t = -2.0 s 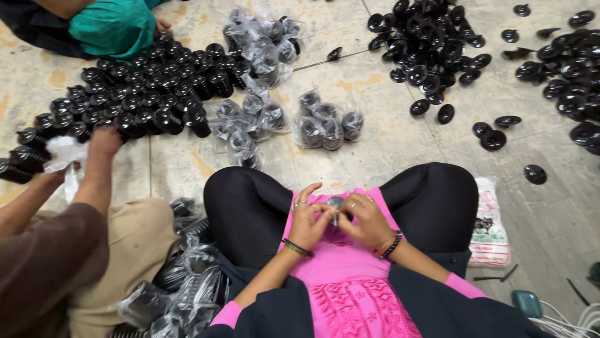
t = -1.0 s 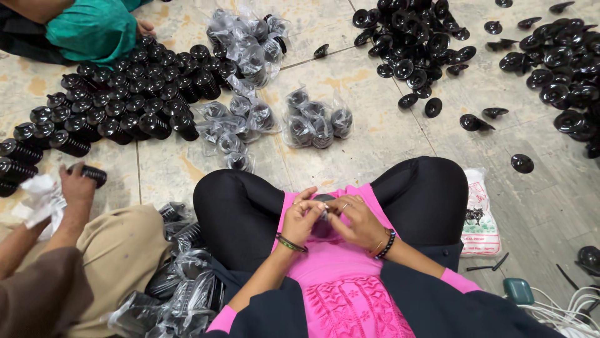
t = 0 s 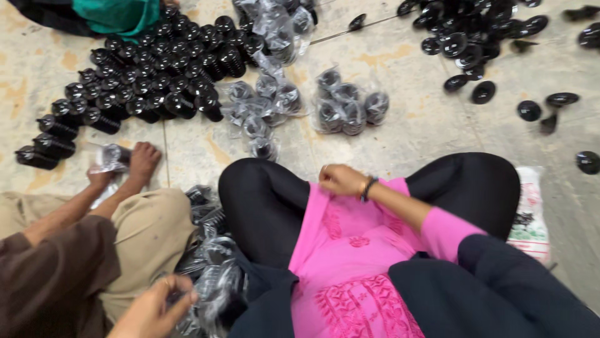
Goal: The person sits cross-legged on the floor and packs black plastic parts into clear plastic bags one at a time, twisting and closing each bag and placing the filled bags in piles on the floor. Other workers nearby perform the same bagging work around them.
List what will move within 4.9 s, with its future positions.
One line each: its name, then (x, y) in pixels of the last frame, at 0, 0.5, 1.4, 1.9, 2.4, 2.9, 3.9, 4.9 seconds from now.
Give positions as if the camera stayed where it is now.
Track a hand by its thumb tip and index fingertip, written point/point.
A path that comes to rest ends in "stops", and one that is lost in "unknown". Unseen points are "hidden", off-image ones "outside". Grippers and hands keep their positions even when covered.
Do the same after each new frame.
clear bag of stacked black parts: (263, 148) (261, 150) (334, 169) (372, 207) (364, 242) (328, 250) (325, 233) (355, 226)
left hand: (190, 301)/(186, 292) (262, 132)/(259, 144) (340, 168)/(335, 151) (366, 194)/(373, 192) (346, 224)/(344, 226) (287, 244)/(294, 234) (311, 211)/(304, 211) (313, 237)/(317, 225)
right hand: (319, 183)/(321, 181) (280, 141)/(283, 153) (348, 152)/(345, 155) (374, 165)/(372, 167) (364, 247)/(355, 215) (337, 258)/(326, 247) (337, 246)/(336, 241) (381, 218)/(386, 212)

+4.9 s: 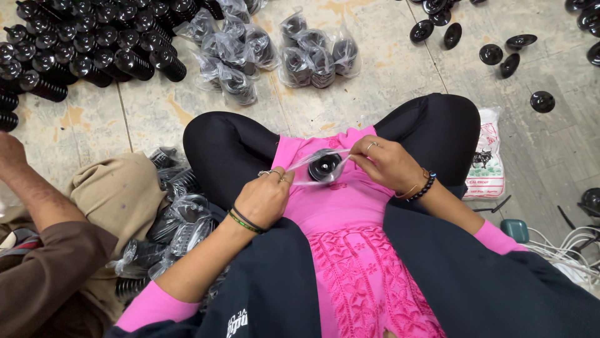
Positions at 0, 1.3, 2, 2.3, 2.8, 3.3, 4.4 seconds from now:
clear bag of stacked black parts: (324, 166) (329, 162) (334, 163) (335, 171) (332, 165) (330, 163) (328, 144)
left hand: (286, 186)/(290, 175) (331, 144)/(326, 150) (334, 174)/(321, 170) (335, 175)/(327, 173) (328, 156)/(323, 160) (329, 160)/(323, 161) (319, 156)/(313, 154)
right hand: (351, 161)/(355, 155) (335, 170)/(336, 168) (339, 157)/(339, 151) (338, 157)/(340, 154) (333, 163)/(334, 147) (335, 167)/(338, 163) (339, 147)/(345, 146)

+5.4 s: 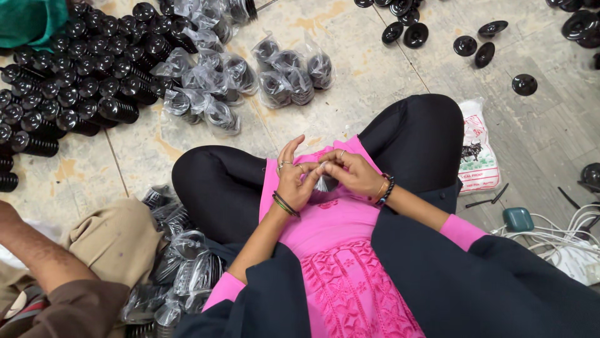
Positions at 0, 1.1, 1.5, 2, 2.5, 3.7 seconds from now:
clear bag of stacked black parts: (324, 177) (323, 184) (318, 176) (225, 250) hidden hidden
clear bag of stacked black parts: (300, 87) (300, 87) (300, 87) (300, 87) (297, 88) (300, 196)
left hand: (321, 172)/(321, 167) (319, 175)/(318, 171) (312, 168)/(314, 164) (204, 232)/(213, 227) (245, 221)/(240, 209) (305, 178)/(305, 168)
right hand: (328, 168)/(321, 164) (324, 175)/(325, 170) (322, 173)/(322, 169) (303, 162)/(304, 160) (285, 104)/(308, 77) (331, 150)/(330, 154)

